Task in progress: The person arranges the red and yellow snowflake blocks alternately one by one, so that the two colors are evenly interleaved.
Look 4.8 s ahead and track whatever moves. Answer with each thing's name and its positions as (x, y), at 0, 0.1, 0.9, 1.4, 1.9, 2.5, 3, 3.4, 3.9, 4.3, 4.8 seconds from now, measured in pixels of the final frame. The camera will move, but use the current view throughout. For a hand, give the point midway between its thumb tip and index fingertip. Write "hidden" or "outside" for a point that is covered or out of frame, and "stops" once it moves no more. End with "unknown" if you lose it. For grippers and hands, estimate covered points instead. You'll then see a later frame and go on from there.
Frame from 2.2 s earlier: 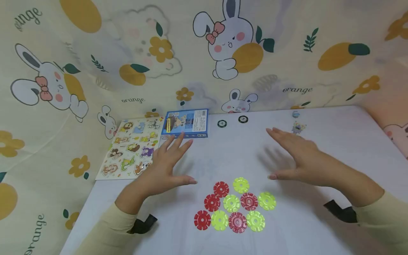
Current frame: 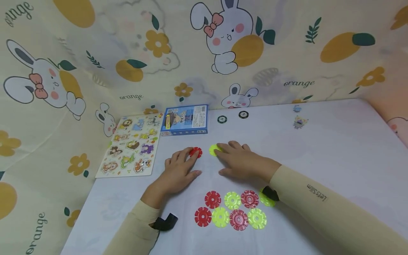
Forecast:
red snowflake block: (249, 199) (249, 199) (249, 199) (249, 199) (249, 199) (249, 199) (249, 174) (236, 154) (234, 155) (227, 151) (223, 150)

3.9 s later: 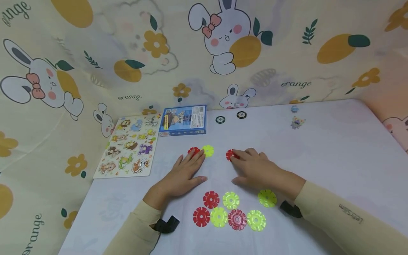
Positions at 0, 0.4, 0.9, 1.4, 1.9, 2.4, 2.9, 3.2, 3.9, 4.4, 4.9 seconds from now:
red snowflake block: (233, 155) (225, 151) (221, 150) stops
yellow snowflake block: (267, 198) (267, 198) (267, 198) (267, 198) (267, 198) (267, 198) (267, 198) (267, 198) (266, 196) (242, 153) (236, 149)
right hand: (235, 170) (226, 164) (223, 165) (223, 163) (223, 163) (223, 164) (225, 160) (247, 162) (269, 192) (246, 150) (240, 156)

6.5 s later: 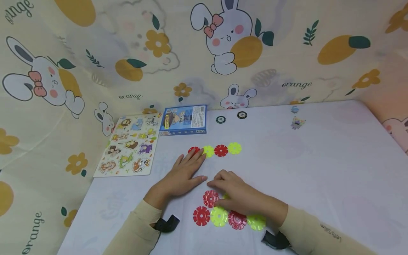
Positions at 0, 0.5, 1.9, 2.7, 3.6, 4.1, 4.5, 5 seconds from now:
red snowflake block: (210, 198) (224, 176) (247, 146) stops
yellow snowflake block: (227, 196) (227, 196) (227, 196) (227, 196) (250, 164) (268, 143) (262, 145) (262, 145)
right hand: (213, 196) (229, 171) (250, 156) (240, 171) (256, 160) (273, 146) (265, 154) (264, 157)

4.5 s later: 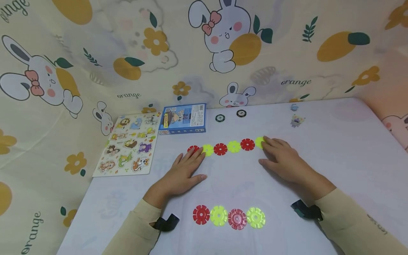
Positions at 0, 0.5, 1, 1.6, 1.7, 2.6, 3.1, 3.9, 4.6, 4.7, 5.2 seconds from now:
red snowflake block: (237, 219) (237, 219) (237, 219) (237, 219) (237, 219) (269, 160) (284, 143) (277, 142) stops
right hand: (264, 153) (264, 155) (263, 156) (247, 168) (238, 191) (273, 155) (288, 143) (277, 152) (246, 169) (235, 181) (225, 215)

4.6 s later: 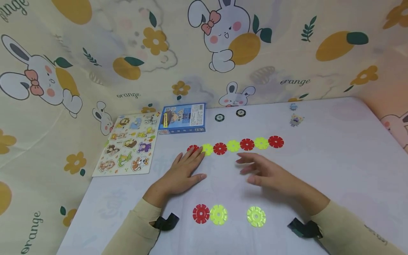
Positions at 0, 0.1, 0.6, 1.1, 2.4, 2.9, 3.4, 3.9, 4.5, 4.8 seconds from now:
yellow snowflake block: (219, 215) (219, 215) (219, 215) (257, 164) (290, 139) stops
red snowflake block: (201, 214) (201, 214) (201, 214) (201, 214) (201, 214) (201, 214) (201, 214) (201, 214) (221, 198) (268, 162)
right hand: (245, 168) (235, 180) (225, 214) (262, 159) (289, 148) (288, 148) (252, 158) (205, 217) (223, 196) (271, 156)

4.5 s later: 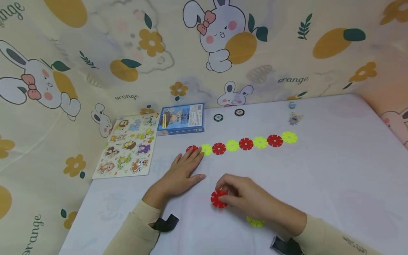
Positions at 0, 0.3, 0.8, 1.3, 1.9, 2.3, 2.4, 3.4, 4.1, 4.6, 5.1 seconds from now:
red snowflake block: (219, 198) (266, 161) (307, 137) (306, 137) stops
yellow snowflake block: (256, 220) (256, 220) (256, 220) (256, 220) (256, 220) (256, 220) (256, 220) (256, 220) (256, 220) (257, 215) (300, 146)
right hand: (222, 196) (269, 156) (316, 132) (309, 139) (304, 141) (302, 142) (302, 142) (303, 144) (292, 145) (258, 213) (305, 142)

